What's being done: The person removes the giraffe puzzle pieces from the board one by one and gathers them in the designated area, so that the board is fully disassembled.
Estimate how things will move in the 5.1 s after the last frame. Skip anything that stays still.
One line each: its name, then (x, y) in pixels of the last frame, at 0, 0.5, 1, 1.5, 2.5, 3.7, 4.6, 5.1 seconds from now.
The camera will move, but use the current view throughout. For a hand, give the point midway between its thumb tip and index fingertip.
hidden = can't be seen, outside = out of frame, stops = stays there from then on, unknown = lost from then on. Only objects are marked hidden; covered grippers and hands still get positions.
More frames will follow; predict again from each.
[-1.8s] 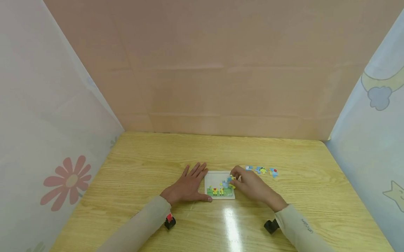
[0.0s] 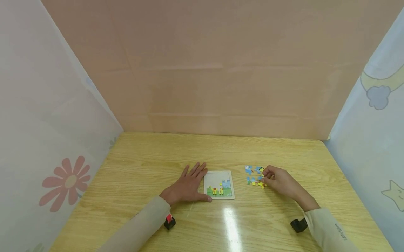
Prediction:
light blue puzzle piece: (226, 183) (226, 183) (226, 183) (226, 183) (225, 184) (226, 184) (243, 181) (261, 180)
right hand: (266, 181) (266, 181) (265, 180) (250, 178) (230, 189) (230, 190) (249, 184) (266, 182)

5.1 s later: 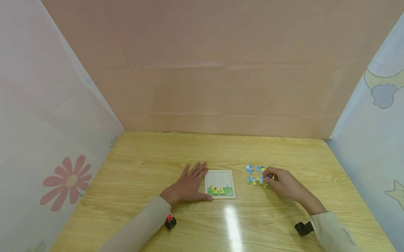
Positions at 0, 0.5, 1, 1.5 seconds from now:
light blue puzzle piece: (263, 180) (273, 180) (276, 181) hidden
right hand: (267, 182) (279, 181) (282, 184) unknown

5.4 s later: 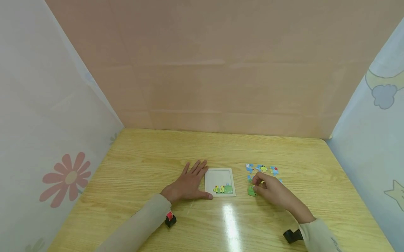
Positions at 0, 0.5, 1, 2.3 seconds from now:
right hand: (257, 189) (259, 189) (256, 182) (224, 194)

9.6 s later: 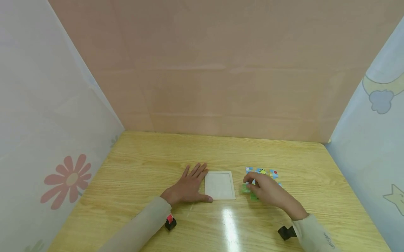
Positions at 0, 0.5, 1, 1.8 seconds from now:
green corner puzzle piece: (246, 188) (265, 188) (280, 196) (280, 197)
right hand: (250, 188) (268, 188) (288, 194) (285, 194)

